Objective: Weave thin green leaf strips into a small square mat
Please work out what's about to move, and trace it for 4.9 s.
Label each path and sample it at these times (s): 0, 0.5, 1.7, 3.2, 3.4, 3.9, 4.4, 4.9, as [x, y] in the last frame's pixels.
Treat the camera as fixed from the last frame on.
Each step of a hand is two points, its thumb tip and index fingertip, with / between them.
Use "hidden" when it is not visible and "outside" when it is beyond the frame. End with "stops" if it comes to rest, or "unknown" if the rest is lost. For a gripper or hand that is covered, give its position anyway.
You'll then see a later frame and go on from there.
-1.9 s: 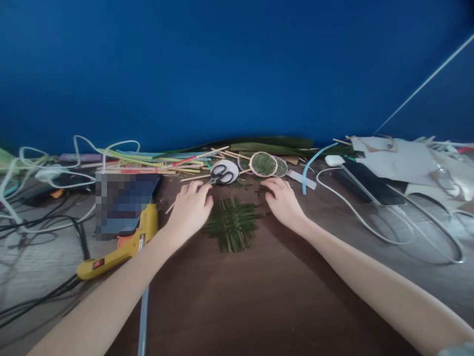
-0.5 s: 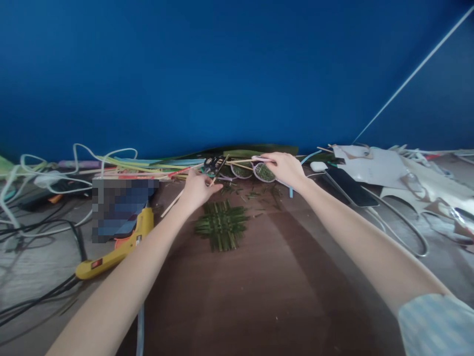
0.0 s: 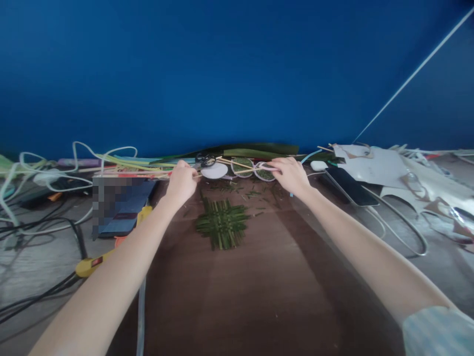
left hand: [200, 179]/[200, 180] [199, 181]/[203, 175] [212, 227]/[213, 216] [213, 227]/[216, 212] stops
right hand: [274, 170]/[266, 164] [265, 177]/[263, 169] [239, 222]/[233, 214] [236, 226]/[224, 211] stops

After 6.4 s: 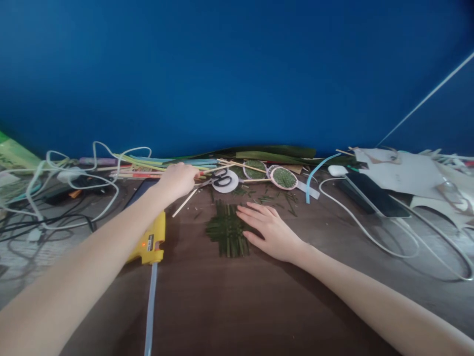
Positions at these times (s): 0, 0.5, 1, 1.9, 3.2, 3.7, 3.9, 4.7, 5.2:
black-handled scissors: [217, 179] [217, 179] [225, 169] [221, 189] [221, 189] [220, 188] [227, 190] [242, 189] [279, 173]
round white and green fan with stick handle: [225, 181] [227, 180] [232, 174] [238, 221] [219, 169] [217, 167] [217, 165] [221, 162] [221, 162]
long broad green leaf: hidden hidden hidden hidden hidden hidden hidden [238, 150] [244, 126]
left hand: [191, 176]/[198, 178] [203, 184]/[204, 182] [209, 175]/[210, 169] [203, 227]/[206, 230] [191, 181]/[195, 184] [192, 185]/[194, 185] [194, 186]/[196, 184] [200, 154]/[204, 156] [186, 112]/[194, 114]
right hand: [247, 232]/[236, 215] [247, 232]/[237, 214] [247, 231]/[237, 213] [264, 221]/[252, 200] [264, 216]/[251, 209] [225, 192]/[224, 190] [237, 192]/[233, 192] [258, 194]/[252, 190] [286, 183]/[280, 170]

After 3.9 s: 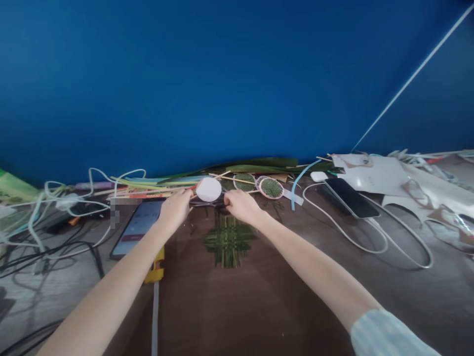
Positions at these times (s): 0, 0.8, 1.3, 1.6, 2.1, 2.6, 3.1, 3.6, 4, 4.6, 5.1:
black-handled scissors: [220, 206] [234, 204] [265, 187] [278, 164] [276, 164] [257, 173] [237, 186] [270, 181] [243, 205] [243, 189] [244, 186]
long broad green leaf: hidden [229, 166] [231, 147] [225, 139] [218, 135] [184, 159] [183, 171] [178, 166] [180, 163] [201, 166] [200, 167]
left hand: [189, 204]/[192, 202] [193, 174]/[197, 174] [178, 141]/[185, 140] [180, 136]/[188, 135] [165, 127]/[171, 124] [176, 169]/[168, 151] [202, 176]/[194, 178] [188, 169]/[180, 173] [192, 167]/[183, 174] [210, 171]/[205, 176] [208, 171]/[208, 173]
right hand: [230, 207]/[226, 206] [248, 206]/[243, 203] [272, 196]/[267, 183] [273, 174]/[274, 160] [264, 175]/[266, 161] [249, 187]/[250, 173] [234, 203]/[233, 183] [265, 186]/[264, 189] [235, 218]/[238, 211] [231, 200]/[235, 195] [234, 196]/[238, 196]

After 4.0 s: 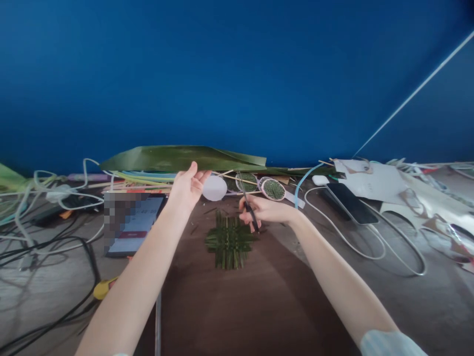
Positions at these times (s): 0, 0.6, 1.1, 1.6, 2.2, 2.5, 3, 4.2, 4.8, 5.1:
black-handled scissors: [248, 206] [248, 189] [249, 187] [253, 186] [260, 185] [258, 186] [256, 188] [242, 189] [248, 188] [252, 186]
long broad green leaf: [184, 158] [206, 163] [205, 164] [205, 165] [213, 165] [205, 164] [192, 160] [222, 168] [220, 172] [226, 169]
left hand: [195, 164]/[187, 170] [214, 169]/[210, 174] [212, 169]/[212, 170] [206, 168]/[204, 169] [201, 168]/[192, 176] [199, 169]/[190, 174] [190, 166]/[183, 168] [223, 174]/[219, 179] [219, 171]/[213, 176] [206, 167]/[198, 171]
right hand: [239, 219]/[241, 211] [235, 199]/[239, 194] [238, 196]/[242, 196] [244, 195]/[247, 198] [250, 191]/[253, 195] [251, 193]/[252, 196] [247, 192]/[247, 197] [236, 201]/[237, 204] [237, 192]/[239, 197] [243, 190]/[244, 195]

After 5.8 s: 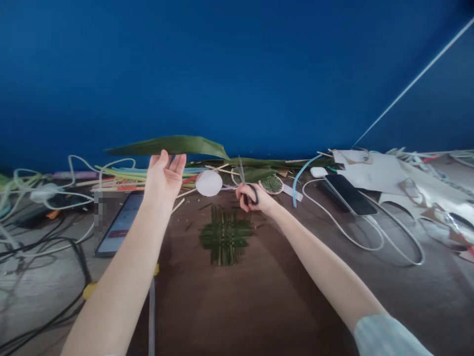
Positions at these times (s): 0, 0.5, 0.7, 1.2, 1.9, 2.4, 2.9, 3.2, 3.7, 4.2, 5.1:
black-handled scissors: [244, 185] [237, 185] [241, 182] [239, 183] [247, 179] [246, 179] [234, 186] [235, 185] [266, 167] [280, 171] [276, 181]
long broad green leaf: [172, 146] [204, 153] [215, 158] [212, 158] [207, 161] [193, 150] [227, 169] [227, 164] [195, 166] [196, 170] [196, 170]
cut green leaf piece: hidden hidden hidden hidden hidden hidden hidden hidden [242, 186] [245, 187] [225, 183]
cut green leaf piece: hidden hidden hidden hidden [260, 173] [260, 173] hidden hidden hidden hidden [243, 181]
left hand: [165, 151]/[162, 156] [197, 156]/[189, 166] [209, 161]/[198, 170] [196, 155]/[191, 158] [194, 160]/[186, 164] [182, 155]/[173, 166] [220, 170]/[216, 178] [220, 170]/[217, 177] [200, 169]/[194, 167] [191, 169]/[186, 160] [225, 185]/[222, 182]
right hand: [238, 190]/[240, 197] [229, 195]/[229, 196] [230, 190]/[231, 193] [228, 188]/[234, 195] [236, 183]/[240, 189] [239, 185]/[241, 190] [227, 198]/[229, 200] [227, 193]/[231, 199] [255, 178]/[265, 166] [265, 187]/[251, 173] [235, 181]/[236, 183]

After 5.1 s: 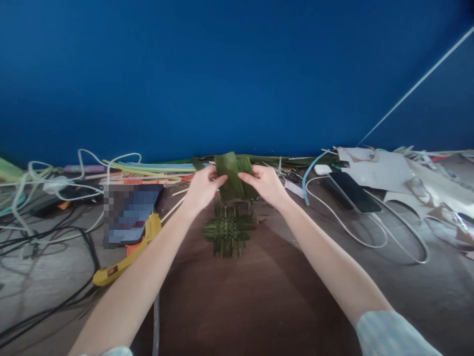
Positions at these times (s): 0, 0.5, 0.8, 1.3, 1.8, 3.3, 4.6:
cut green leaf piece: [229, 177] [216, 174] [232, 186] [228, 188] [227, 193] [218, 189] [216, 192]
cut green leaf piece: [246, 175] [245, 177] hidden hidden hidden [258, 173] [258, 173]
left hand: [228, 179]/[225, 177] [210, 169]/[205, 166] [236, 183]/[231, 174] [230, 183]/[230, 179] [232, 191]/[231, 182] [233, 213]/[235, 211] [225, 192]/[226, 190]
right hand: [238, 176]/[239, 177] [245, 173]/[238, 176] [233, 184]/[233, 181] [237, 187]/[236, 193] [238, 191]/[237, 197] [260, 172]/[261, 175] [244, 196]/[248, 201]

